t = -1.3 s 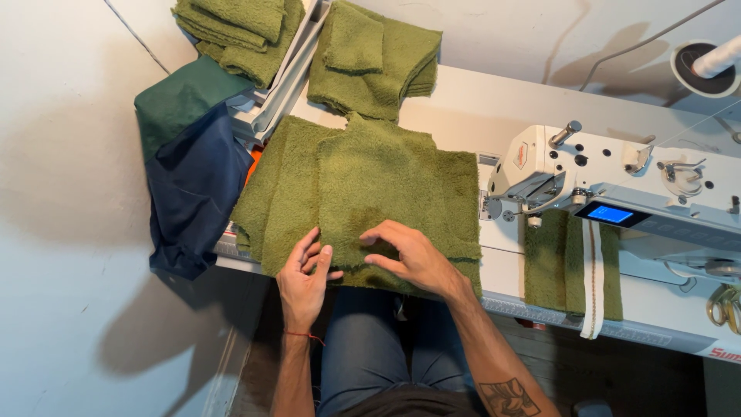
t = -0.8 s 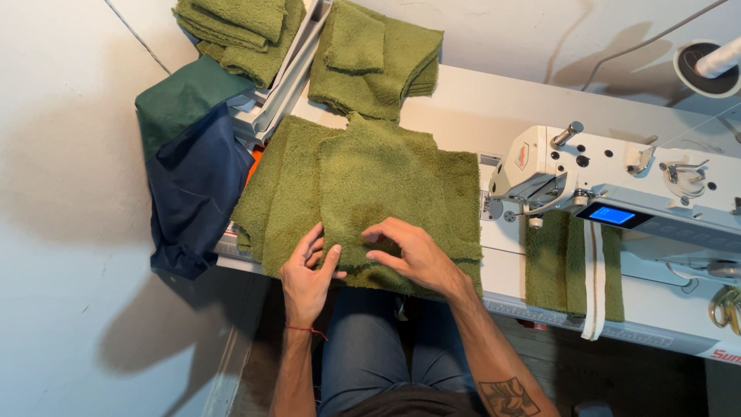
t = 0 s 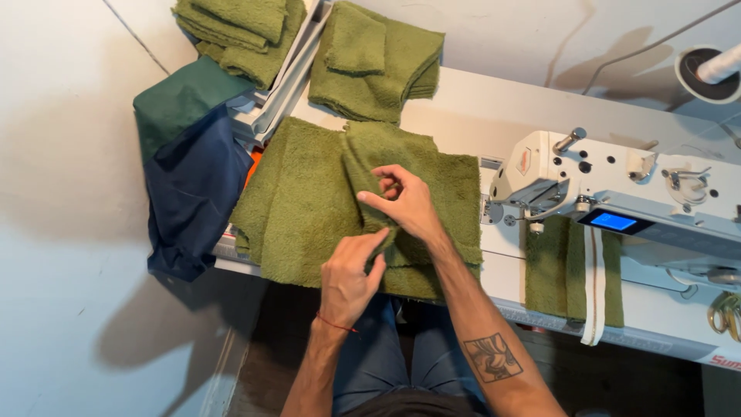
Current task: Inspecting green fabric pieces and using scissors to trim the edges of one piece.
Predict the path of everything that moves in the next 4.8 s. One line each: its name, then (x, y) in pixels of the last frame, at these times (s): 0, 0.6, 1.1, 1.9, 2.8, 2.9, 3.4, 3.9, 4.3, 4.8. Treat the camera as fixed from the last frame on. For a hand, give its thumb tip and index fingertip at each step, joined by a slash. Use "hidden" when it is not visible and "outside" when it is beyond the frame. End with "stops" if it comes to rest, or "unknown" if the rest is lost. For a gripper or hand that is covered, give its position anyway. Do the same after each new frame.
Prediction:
notched green fleece piece: (399, 185) (454, 177) (564, 199) (542, 234) (405, 221) (403, 222) (483, 202) (473, 234) (549, 253) (571, 265)
green fleece panel: (313, 203) (313, 203) (342, 223) (310, 248) (318, 215) (315, 213) (373, 206) (366, 211) (376, 208) (383, 205)
left hand: (380, 256)/(383, 230) (305, 204)/(258, 173) (299, 176)/(287, 160) (236, 172)/(214, 152) (339, 239)/(338, 212) (354, 240)/(353, 215) (432, 280)/(435, 228) (357, 221)/(348, 191) (363, 219)/(341, 178) (368, 225)/(369, 208)
right hand: (364, 197)/(374, 176) (478, 173)/(482, 140) (696, 185)/(650, 151) (607, 228)/(614, 173) (430, 194)/(419, 168) (425, 200)/(414, 178) (442, 208)/(459, 180) (499, 212)/(522, 180) (602, 240)/(625, 216) (631, 261)/(651, 234)

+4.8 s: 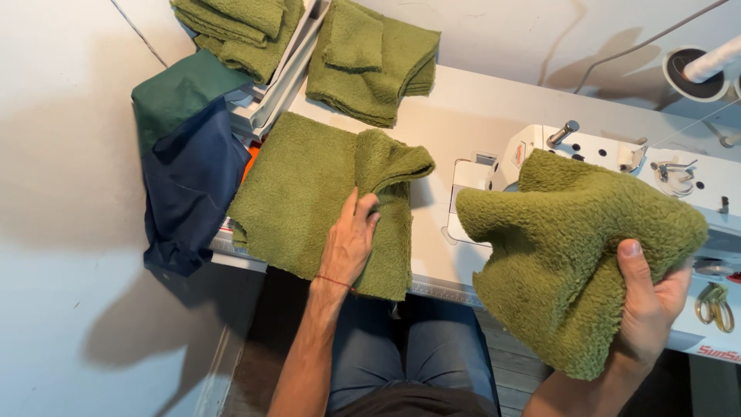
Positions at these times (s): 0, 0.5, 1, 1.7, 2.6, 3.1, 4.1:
notched green fleece piece: (570, 249) (578, 257) (594, 261) (581, 256) (524, 277) (575, 282) (345, 171)
green fleece panel: (388, 195) (394, 201) (401, 96) (374, 23) stops
rectangular green fleece panel: (289, 191) (289, 191) (289, 191) (289, 191) (323, 199) (359, 221) (443, 213)
left hand: (373, 215)/(374, 198) (393, 234)/(392, 209) (398, 111)/(362, 58) (398, 70)/(378, 40) (326, 207)/(315, 188) (469, 276)/(460, 248) (246, 195)/(295, 189)
right hand: (627, 242)/(646, 218) (635, 250)/(650, 228) (652, 265)/(672, 237) (611, 273)/(647, 234) (564, 267)/(590, 235) (640, 277)/(662, 250) (387, 138)/(369, 123)

